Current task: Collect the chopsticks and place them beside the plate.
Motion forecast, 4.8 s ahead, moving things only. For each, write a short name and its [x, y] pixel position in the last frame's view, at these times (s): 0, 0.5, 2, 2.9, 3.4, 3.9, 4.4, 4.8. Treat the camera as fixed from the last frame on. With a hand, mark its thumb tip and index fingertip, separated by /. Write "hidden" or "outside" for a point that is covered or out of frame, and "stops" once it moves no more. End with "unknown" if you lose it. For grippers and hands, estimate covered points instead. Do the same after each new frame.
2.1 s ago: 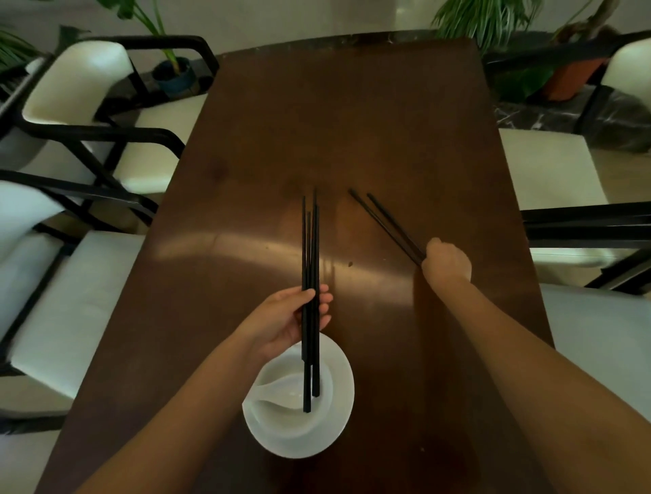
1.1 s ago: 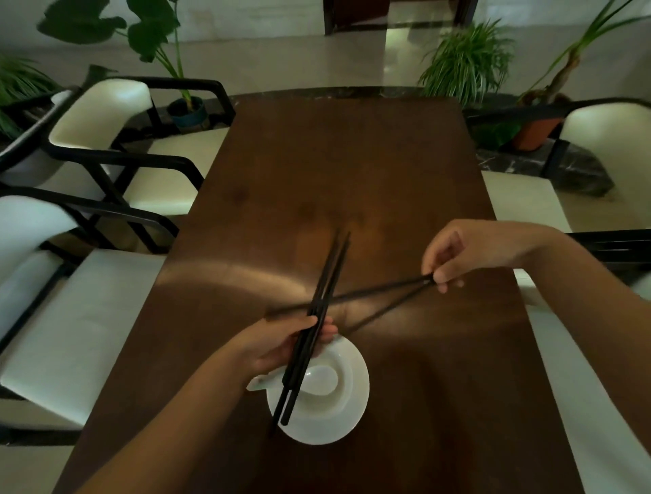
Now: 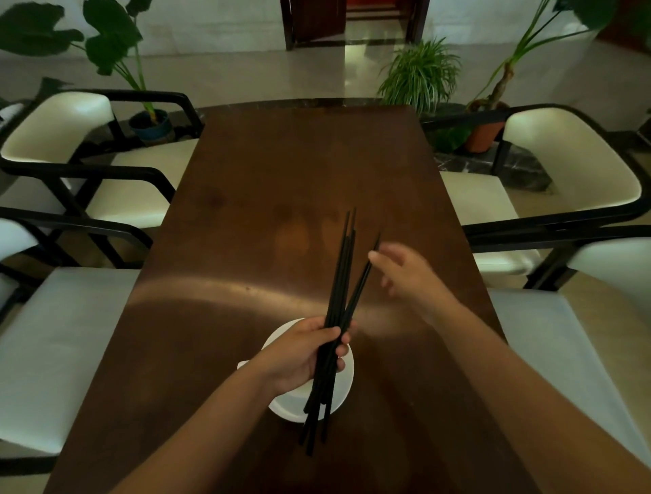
bundle of black chopsticks: [334, 331] [393, 277] [391, 245] [353, 367] [338, 372] stops
left hand: [344, 329]/[362, 327] [326, 296]/[370, 314] [315, 294]/[350, 287] [327, 440]/[340, 438] [317, 445]/[326, 438] [308, 436]/[321, 433] [305, 441]/[321, 439] [302, 435]/[322, 435]
right hand: [362, 258]/[362, 255] [399, 217]/[393, 235] [408, 176]/[367, 185] [355, 331]/[357, 339] [348, 330]/[346, 329] [345, 330]/[343, 331] [348, 338]/[343, 342] [350, 340]/[340, 345]

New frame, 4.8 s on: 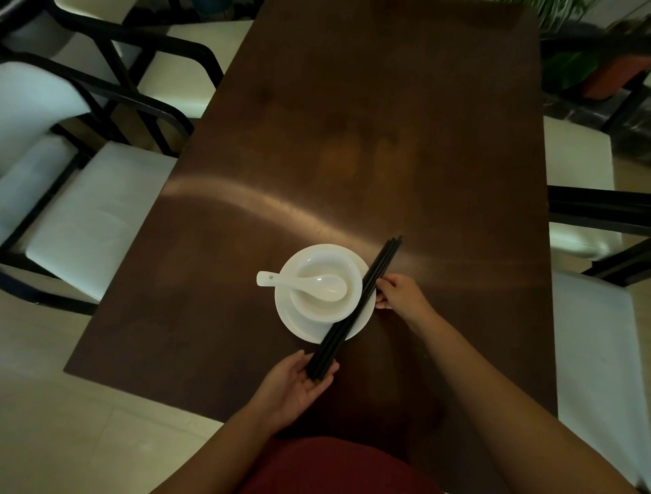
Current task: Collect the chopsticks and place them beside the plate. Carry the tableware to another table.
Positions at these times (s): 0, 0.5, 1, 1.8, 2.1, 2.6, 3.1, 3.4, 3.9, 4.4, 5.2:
bundle of black chopsticks: [355, 308] [356, 305] [356, 305] [370, 321] [434, 393] outside outside hidden hidden hidden hidden
white ceramic spoon: [306, 284] [306, 284] [306, 284] [325, 288] [407, 360] outside hidden hidden hidden hidden hidden
small white bowl: [325, 287] [325, 287] [325, 287] [342, 297] [414, 357] outside outside hidden hidden hidden hidden
white plate: [325, 293] [325, 293] [325, 294] [340, 303] [401, 355] outside outside outside hidden hidden hidden
left hand: [309, 353]/[328, 358] [297, 351]/[316, 359] [288, 268]/[295, 265] [306, 283]/[315, 279] [360, 314]/[371, 309] outside outside outside unknown
right hand: [378, 279]/[366, 281] [378, 286]/[371, 287] [364, 316]/[370, 302] [388, 341]/[390, 324] [446, 406]/[449, 386] outside outside unknown

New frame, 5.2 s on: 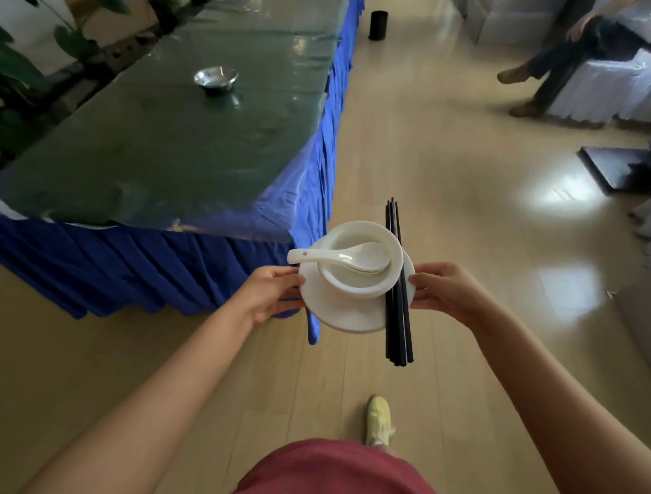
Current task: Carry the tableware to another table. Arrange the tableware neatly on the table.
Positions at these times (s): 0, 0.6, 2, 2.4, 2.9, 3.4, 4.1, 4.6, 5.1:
bundle of black chopsticks: [397, 282] [368, 152] [259, 114] [257, 119] [255, 119] [256, 118] [243, 87] [197, 118] [163, 174]
white ceramic spoon: [344, 257] [336, 123] [243, 99] [246, 106] stops
small white bowl: [360, 259] [345, 125] [246, 98] [248, 104] stops
white plate: [357, 280] [342, 154] [252, 123] [252, 128] stops
left hand: [306, 275]/[313, 270] [308, 160]/[313, 152] [242, 125]/[240, 124] [246, 129]/[243, 130] [249, 143]/[246, 147] [276, 116]/[278, 115] [270, 91]/[269, 84] [228, 126]/[224, 120] [196, 176]/[193, 173]
right hand: [412, 278]/[399, 278] [377, 135]/[368, 137] [262, 104]/[257, 109] [261, 109]/[254, 114] [241, 102]/[241, 108] [231, 106]/[229, 109] [214, 75]/[213, 72] [164, 105]/[162, 100] [130, 166]/[129, 165]

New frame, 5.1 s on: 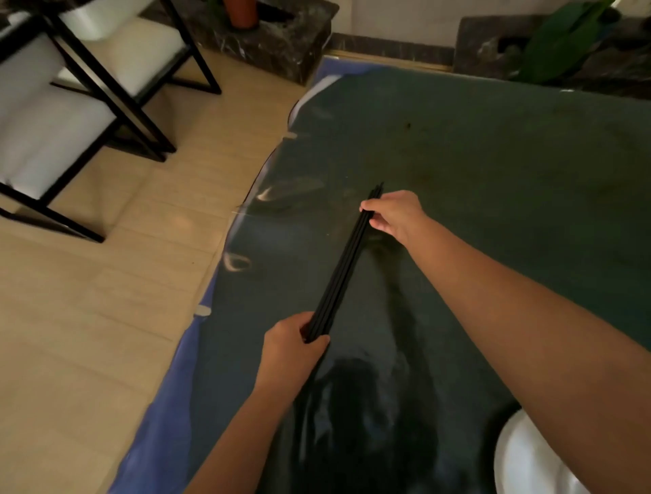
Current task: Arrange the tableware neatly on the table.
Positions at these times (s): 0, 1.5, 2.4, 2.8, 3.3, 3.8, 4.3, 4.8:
bundle of black chopsticks: [344, 265] [331, 263] stops
white ceramic spoon: outside outside outside outside outside [533, 402] [403, 267] [413, 259]
left hand: [324, 333]/[326, 326] [330, 335]/[315, 289] [385, 368]/[382, 341] outside/[547, 491] outside [491, 434]/[516, 435] [386, 304]/[392, 292] [401, 291]/[396, 284]
right hand: [359, 207]/[366, 204] [330, 227]/[340, 198] [432, 264]/[418, 256] outside/[623, 449] outside/[646, 492] [565, 365]/[565, 358] [415, 238]/[407, 232] [421, 229]/[412, 224]

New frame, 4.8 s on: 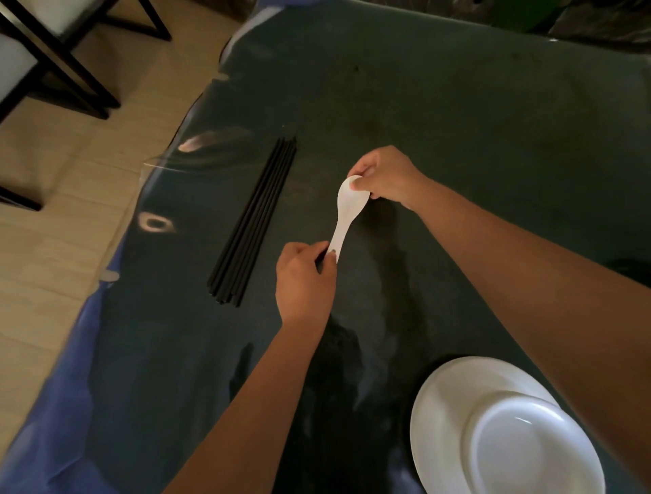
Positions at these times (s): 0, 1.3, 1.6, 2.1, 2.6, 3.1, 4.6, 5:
small white bowl: [532, 454] [532, 454] [508, 382] [441, 254] stops
white plate: [503, 438] [503, 438] [503, 438] [503, 438] [503, 438] [487, 446] [545, 311] [543, 310]
left hand: [328, 249]/[325, 242] [446, 493]/[471, 470] [437, 419]/[458, 394] [394, 289]/[403, 273] [411, 318]/[423, 265] [450, 470]/[417, 399] [501, 334]/[481, 300] [513, 367]/[528, 359]
right hand: [355, 183]/[347, 179] [561, 490]/[551, 449] [551, 410]/[542, 373] [472, 270]/[470, 247] [509, 305]/[509, 279] [548, 487]/[570, 427] [608, 364]/[628, 334] [592, 377]/[586, 365]

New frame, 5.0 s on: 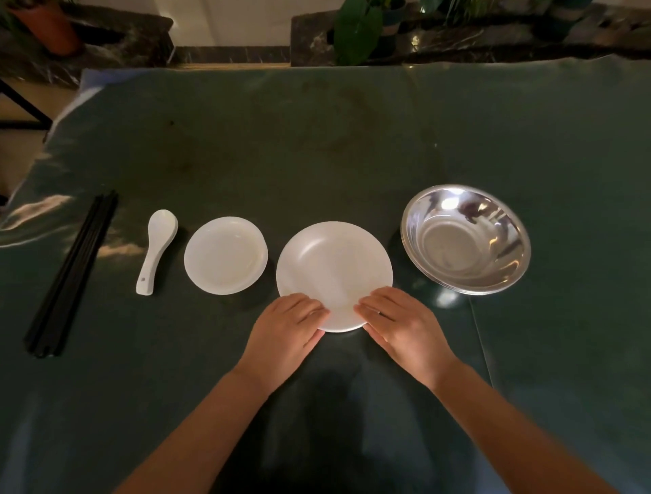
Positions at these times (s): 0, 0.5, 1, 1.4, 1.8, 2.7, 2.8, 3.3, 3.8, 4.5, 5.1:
white ceramic spoon: [157, 249] [157, 249] [157, 249] [157, 249] [157, 249] [157, 249] [157, 249] [149, 241] [143, 242] stops
small white bowl: [226, 256] [226, 256] [226, 256] [226, 256] [218, 247] [175, 223] stops
white plate: [335, 276] [332, 256] [331, 250] [336, 240] stops
left hand: [316, 331]/[321, 319] [311, 314]/[317, 297] [311, 307]/[317, 281] [201, 308]/[208, 282] [198, 289]/[203, 281] [142, 314]/[151, 280] [142, 313]/[153, 280] [134, 298]/[140, 277] [55, 349]/[67, 283] [50, 356]/[71, 312] [58, 355]/[81, 321]
right hand: [372, 318]/[363, 309] [367, 303]/[358, 293] [359, 299]/[354, 282] [261, 292]/[248, 272] [256, 288]/[245, 275] [162, 203]/[160, 183] [157, 206]/[154, 189] [161, 206]/[153, 211] [129, 194]/[131, 175] [88, 211]/[104, 193] [97, 210]/[102, 194]

